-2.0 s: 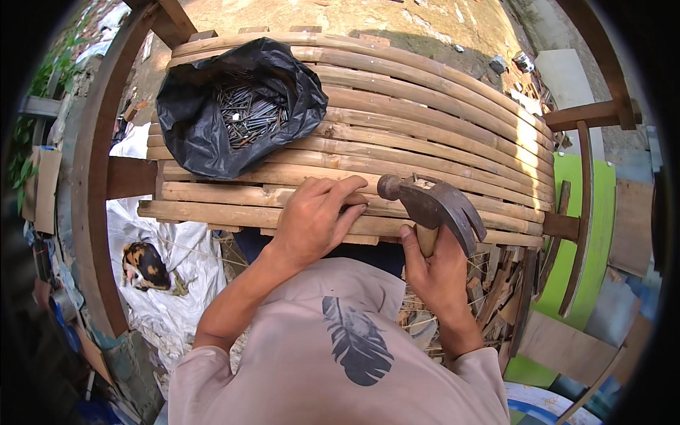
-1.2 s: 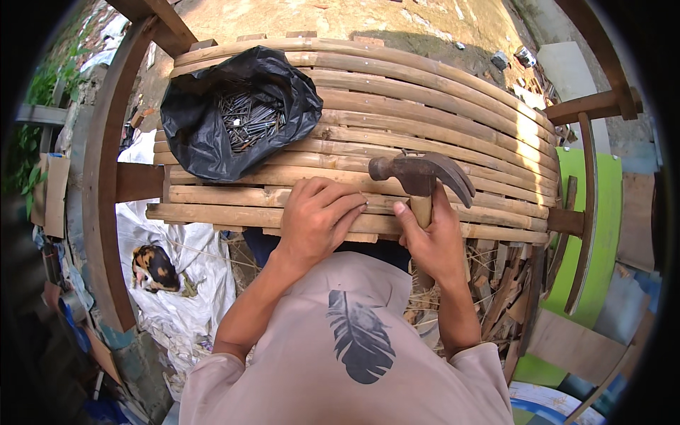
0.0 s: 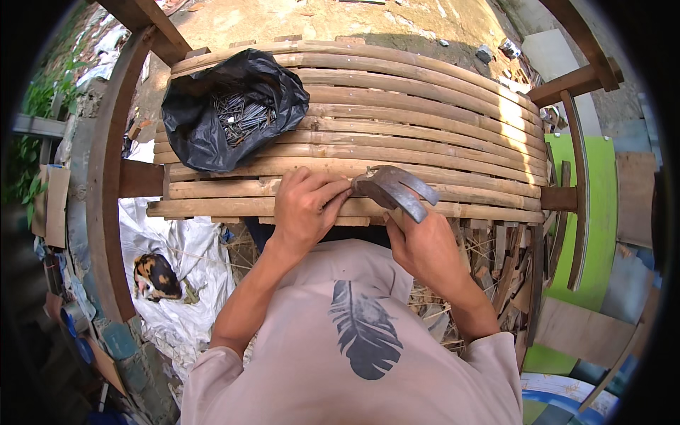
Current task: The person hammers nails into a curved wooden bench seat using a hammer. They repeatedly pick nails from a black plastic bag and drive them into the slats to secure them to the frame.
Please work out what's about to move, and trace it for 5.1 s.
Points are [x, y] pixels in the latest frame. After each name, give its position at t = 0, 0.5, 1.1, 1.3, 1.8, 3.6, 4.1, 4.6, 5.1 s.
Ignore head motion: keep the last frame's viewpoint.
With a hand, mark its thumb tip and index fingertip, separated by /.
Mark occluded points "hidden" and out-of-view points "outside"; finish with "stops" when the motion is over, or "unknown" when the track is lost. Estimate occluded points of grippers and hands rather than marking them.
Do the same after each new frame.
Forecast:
claw hammer with wooden handle: [395, 200] [414, 188] [404, 191] [402, 193] [415, 201] [418, 184] [389, 192] [420, 191] [420, 204]
left hand: [344, 194]/[346, 185] [344, 225]/[339, 191] [328, 205]/[337, 191] [329, 203]/[338, 189] [327, 206]/[337, 191] [328, 211]/[337, 198] [329, 203]/[338, 192] [329, 205]/[337, 192] [325, 208]/[336, 192]
right hand: [391, 229]/[394, 206] [399, 206]/[409, 179] [388, 208]/[399, 189] [386, 210]/[396, 190] [397, 221]/[396, 206] [396, 213]/[400, 198] [388, 221]/[388, 201] [403, 209]/[409, 191] [392, 214]/[394, 193]

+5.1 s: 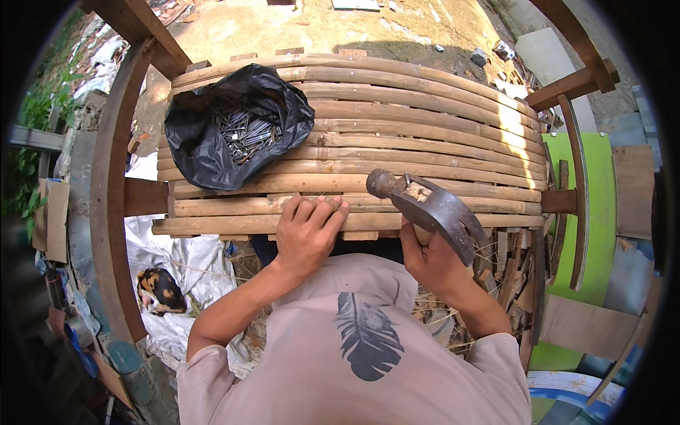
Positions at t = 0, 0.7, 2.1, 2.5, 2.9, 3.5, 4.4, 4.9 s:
claw hammer with wooden handle: [427, 216] [392, 213] [417, 173] [419, 161] [420, 161] [420, 156] [417, 152] [406, 155]
small steel nail: hidden hidden hidden hidden hidden hidden [234, 132] [206, 139]
left hand: [332, 222]/[343, 206] [332, 223]/[344, 206] [341, 246]/[328, 179] [335, 230]/[313, 196] [237, 147]/[234, 132] [233, 160]/[233, 143] [236, 137]/[231, 135] [210, 139]/[208, 138]
right hand: [400, 227]/[401, 206] [399, 237]/[395, 221] [403, 187]/[406, 170] [403, 173]/[406, 164] [404, 172]/[409, 163] [404, 166]/[411, 159] [402, 163]/[409, 157] [394, 165]/[402, 157]

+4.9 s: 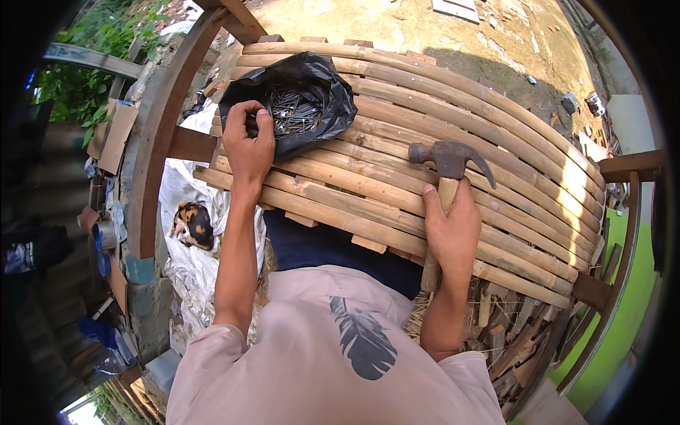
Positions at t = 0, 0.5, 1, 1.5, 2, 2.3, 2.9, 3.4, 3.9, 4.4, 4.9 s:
claw hammer with wooden handle: [448, 181] [451, 193] [453, 196] [462, 200] [467, 202] [464, 202] [454, 185] [449, 182] [545, 220] [544, 221] [551, 192]
small steel nail: [259, 109] [324, 212] [325, 212] [331, 216] [339, 188] [328, 192] [312, 177] [309, 171] [322, 161] [367, 162] [369, 157]
left hand: [262, 110]/[261, 109] [325, 209]/[319, 209] [330, 206]/[323, 206] [337, 211]/[329, 209] [341, 191]/[340, 187] [328, 195]/[327, 192] [315, 180]/[313, 179] [313, 173]/[313, 173] [325, 162]/[325, 164] [369, 166]/[368, 167] [371, 160]/[369, 161]
right hand: [431, 187]/[445, 181] [435, 206]/[444, 194] [436, 211]/[444, 192] [444, 207]/[450, 196] [444, 207]/[455, 193] [443, 206]/[457, 188] [434, 197]/[450, 180] [428, 194]/[439, 187] [532, 225]/[548, 215] [533, 224]/[543, 216] [537, 197]/[547, 187]

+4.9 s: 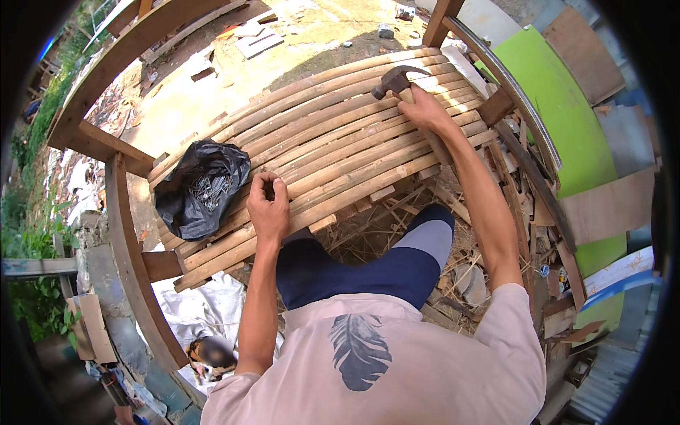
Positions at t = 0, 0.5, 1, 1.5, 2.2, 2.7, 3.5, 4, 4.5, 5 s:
claw hammer with wooden handle: [404, 91] [393, 83] [370, 83] [380, 68] [417, 70] [360, 149] [362, 148] [365, 146] [346, 203] [350, 196]
small steel nail: [275, 178] [276, 181] [289, 186] [281, 179] [282, 178] [311, 202] [311, 208] [315, 205] [314, 214] [319, 209]
left hand: [278, 178]/[278, 182] [280, 182]/[280, 185] [289, 190]/[287, 187] [282, 183]/[279, 180] [282, 181]/[282, 179] [311, 208]/[311, 203] [308, 213]/[309, 209] [312, 212]/[311, 208] [311, 217]/[311, 210] [316, 214]/[313, 209]
right hand: [397, 104]/[400, 93] [388, 95]/[392, 85] [365, 97]/[380, 85] [381, 82]/[387, 80] [413, 87]/[417, 88] [347, 161]/[350, 159] [348, 159]/[351, 157] [351, 159]/[354, 154] [343, 223]/[344, 204] [345, 218]/[345, 194]

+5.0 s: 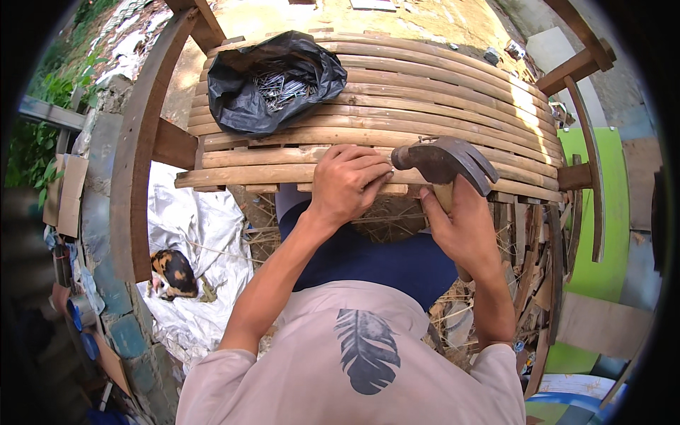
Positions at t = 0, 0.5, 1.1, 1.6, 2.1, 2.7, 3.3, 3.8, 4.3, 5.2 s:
claw hammer with wooden handle: [442, 175] [445, 176] [443, 177] [433, 187] [437, 183] [447, 182] [453, 208] [432, 188] [455, 195] [428, 191]
left hand: [385, 176]/[385, 168] [387, 177]/[387, 171] [386, 176]/[386, 170] [386, 178]/[386, 167] [363, 197]/[376, 171] [362, 195]/[374, 173] stops
right hand: [426, 195]/[436, 171] [431, 193]/[439, 171] [424, 194]/[435, 176] [417, 204]/[428, 186] [419, 199]/[430, 184] [426, 196]/[435, 178] [423, 205]/[427, 195] [423, 207]/[427, 197] [424, 202]/[427, 192] [411, 214]/[414, 194]

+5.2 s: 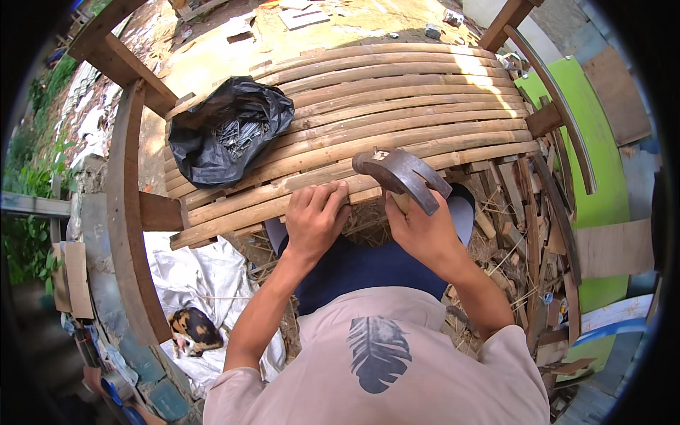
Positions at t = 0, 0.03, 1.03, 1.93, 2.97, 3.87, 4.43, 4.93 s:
claw hammer with wooden handle: [399, 181] [399, 179] [400, 174] [506, 112] [502, 112] [513, 132] [502, 130] [502, 132]
left hand: [343, 208]/[344, 185] [344, 208]/[344, 185] [342, 205]/[343, 184] [459, 158]/[454, 123] [440, 151]/[450, 130] [445, 100]/[429, 70] [435, 57]/[402, 35] [428, 45]/[388, 36]
right hand: [390, 207]/[387, 188] [390, 208]/[387, 188] [390, 193]/[391, 178] [493, 121]/[502, 115] [494, 128]/[499, 111] [501, 132]/[507, 122] [498, 133]/[508, 130] [497, 131]/[509, 132]

